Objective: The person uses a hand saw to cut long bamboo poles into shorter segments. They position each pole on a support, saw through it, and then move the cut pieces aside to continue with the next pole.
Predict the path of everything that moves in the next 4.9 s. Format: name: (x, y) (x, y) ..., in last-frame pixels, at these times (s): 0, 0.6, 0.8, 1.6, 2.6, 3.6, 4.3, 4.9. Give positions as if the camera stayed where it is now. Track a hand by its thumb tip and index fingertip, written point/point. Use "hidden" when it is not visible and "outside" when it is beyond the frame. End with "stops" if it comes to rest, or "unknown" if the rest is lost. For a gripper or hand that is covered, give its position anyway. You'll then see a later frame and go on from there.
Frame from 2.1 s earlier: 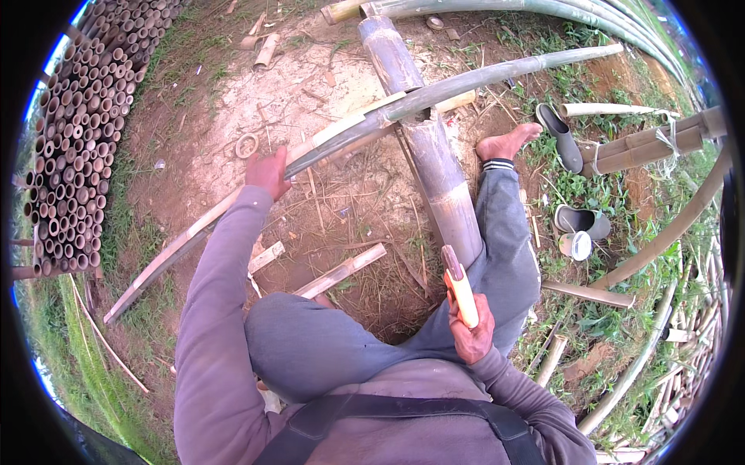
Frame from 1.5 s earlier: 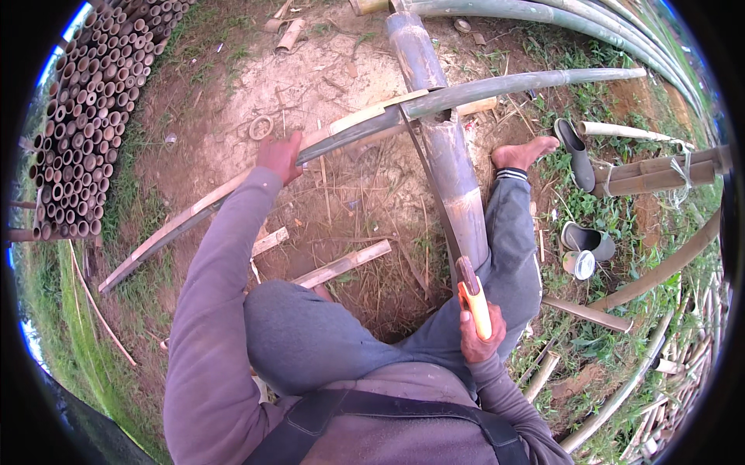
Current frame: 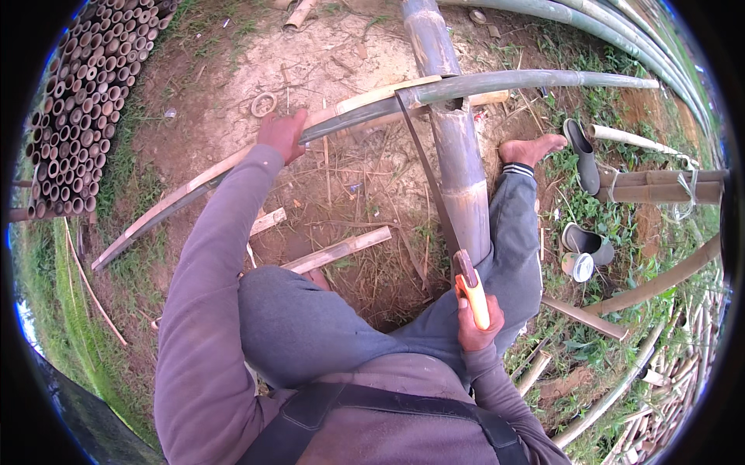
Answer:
hand saw with orange handle: (454, 244) (483, 203) (450, 177) (461, 172) (460, 166) (450, 131) (470, 197) (477, 216)
long green bamboo pole: (320, 130) (289, 136) (310, 129) (334, 121) (337, 120) stops
long thin dark bamboo strip: (244, 155) (293, 203) stops
left hand: (301, 148)/(299, 124) (324, 191)/(321, 162) (315, 140)/(304, 111) (338, 136)/(327, 120) stops
right hand: (461, 300)/(468, 297) (497, 284)/(500, 274) (468, 245)/(487, 225) (472, 229)/(493, 207) (475, 219)/(490, 200) (465, 180)/(478, 163) (488, 259)/(502, 237) (489, 277)/(506, 254)

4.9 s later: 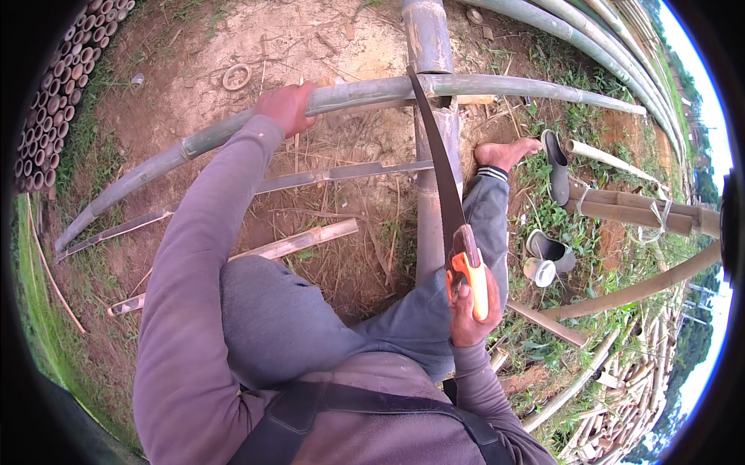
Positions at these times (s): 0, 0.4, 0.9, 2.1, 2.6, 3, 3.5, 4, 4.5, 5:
hand saw with orange handle: (454, 221) (434, 132) (444, 137) (437, 116) (447, 118) (451, 115) (472, 184) (471, 199) (461, 171) (441, 115)
long green bamboo pole: (320, 100) (320, 99) (319, 99) (264, 112) (272, 115) stops
left hand: (313, 118)/(304, 98) (310, 118)/(304, 98) (311, 117)/(308, 95) (258, 143)/(247, 92) (258, 137)/(258, 115) (257, 133)/(259, 116) (256, 133)/(259, 117) (255, 134)/(258, 117) (256, 139)/(257, 117) (253, 132)/(257, 114)
right hand: (462, 283)/(480, 261) (446, 187)/(462, 169) (453, 192)/(470, 168) (451, 175)/(457, 175) (479, 167)/(484, 159) (478, 155)/(483, 156) (495, 242)/(499, 233) (490, 272)/(497, 258) (483, 243)/(491, 233) (460, 158)/(467, 154)

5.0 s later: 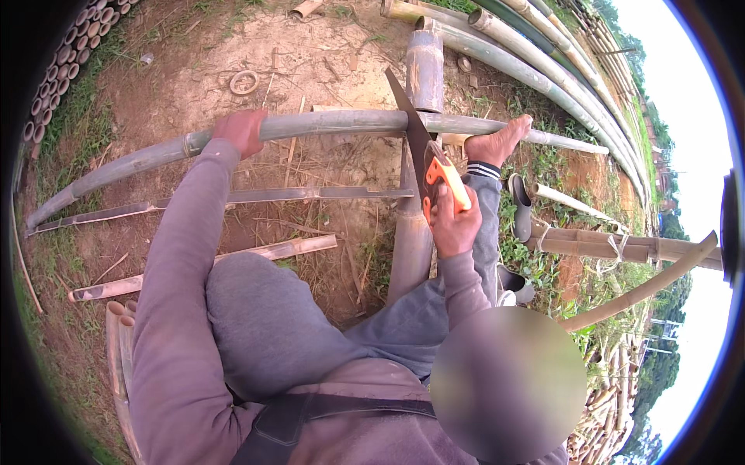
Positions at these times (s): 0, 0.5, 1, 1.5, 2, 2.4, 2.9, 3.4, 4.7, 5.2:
hand saw with orange handle: (425, 151) (417, 118) (419, 123) (424, 147) (424, 169) (415, 179) (364, 184) stops
long green bamboo pole: (274, 127) (273, 126) (272, 126) (272, 123) (272, 123) (262, 124) (142, 220) (142, 212) hidden hidden
left hand: (253, 139)/(259, 122) (254, 138)/(261, 123) (254, 137)/(260, 120) (256, 138)/(260, 118) (256, 135)/(258, 118) (248, 140)/(250, 116) (224, 205)/(194, 163) (136, 210)/(147, 203) (147, 341)/(128, 349) (206, 190)/(203, 160)
right hand: (442, 189)/(447, 186) (429, 131)/(436, 134) (429, 135)/(432, 141) (440, 179)/(443, 183) (439, 205)/(444, 204) (412, 226)/(428, 216) (454, 187)/(433, 181) (490, 178)/(471, 167) (320, 249)/(320, 235) (427, 213)/(430, 209)

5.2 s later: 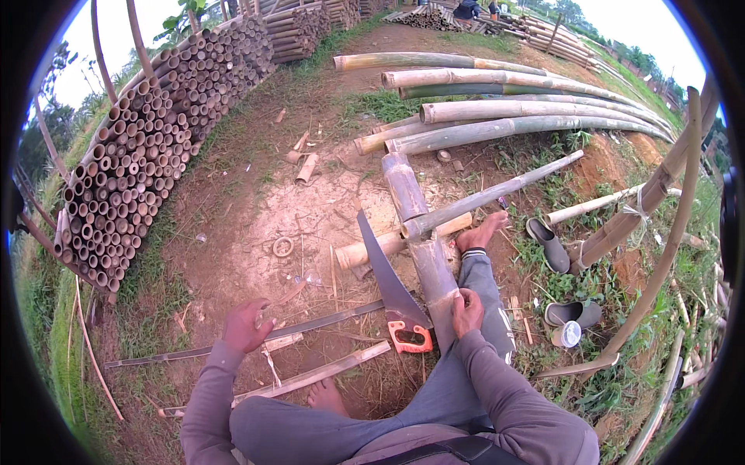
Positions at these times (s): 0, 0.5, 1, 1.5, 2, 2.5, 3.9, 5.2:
green bamboo pole segment: (495, 192) (494, 194) (485, 187) (393, 247) (364, 248) (378, 257) stops
pale split bamboo slat: (291, 384) (291, 384) (291, 384) (291, 384) (291, 384) (291, 384) (304, 397) (286, 321)
left hand: (273, 324)/(267, 305) (410, 249)/(400, 221) (401, 232)/(395, 208) (252, 312)/(251, 273) (237, 315)/(220, 295) (285, 360)/(273, 344) (300, 378)/(291, 362) (319, 328)/(314, 313)
right hand: (456, 295)/(458, 291) (451, 296)/(454, 296) (448, 295)/(449, 298) (442, 230)/(426, 235) (315, 245)/(318, 251) (364, 261)/(366, 245) (359, 304)/(347, 287) (433, 328)/(424, 307)

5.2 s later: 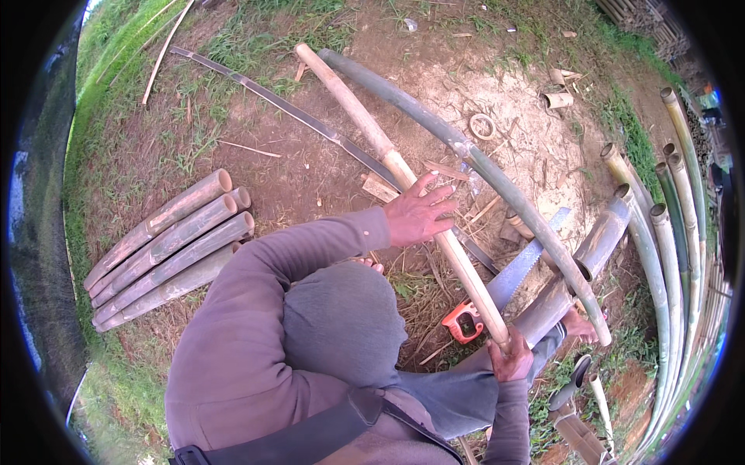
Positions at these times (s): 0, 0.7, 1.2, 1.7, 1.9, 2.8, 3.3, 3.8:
hand saw with orange handle: (503, 285) (503, 285) (503, 285) (514, 290) (517, 286) (590, 440) (621, 410) (623, 403)
pale split bamboo slat: (402, 174) (452, 157) (533, 205) (544, 224) (544, 225) (548, 224) (560, 236) (565, 240)
left hand: (434, 234)/(450, 221) (460, 205)/(480, 187) (492, 209)/(521, 191) (490, 195)/(507, 186) (490, 195)/(507, 184) (495, 198)/(515, 186) stops
right hand: (491, 345)/(509, 328) (538, 307)/(556, 288) (559, 273)/(575, 259) (435, 328)/(449, 323) (437, 327)/(447, 317) (509, 444)/(511, 438) (538, 393)/(552, 390) (545, 395)/(557, 389)

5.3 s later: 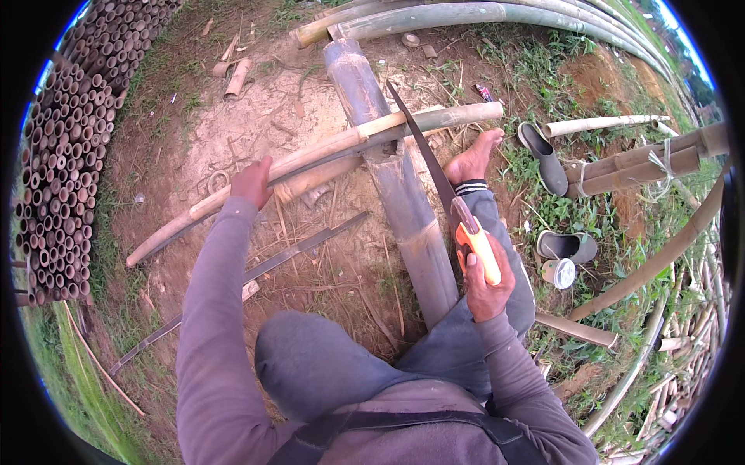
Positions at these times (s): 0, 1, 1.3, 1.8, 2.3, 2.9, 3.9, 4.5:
hand saw with orange handle: (451, 198) (434, 169) (435, 160) (438, 160) (447, 187) (451, 204) (460, 225) (462, 233)
green bamboo pole segment: (338, 155) (307, 159) (305, 164) (300, 169) stops
pale split bamboo slat: (291, 163) (307, 298) stops
left hand: (269, 190)/(267, 164) (280, 182)/(258, 171) (282, 186)/(260, 178) (366, 149)/(344, 139) stops
right hand: (469, 244)/(481, 220) (447, 215)/(460, 193) (451, 205)/(461, 183) (455, 202)/(466, 180) (462, 225)/(473, 202) (471, 251)/(485, 224) (479, 280)/(491, 254) (478, 289)/(492, 260)

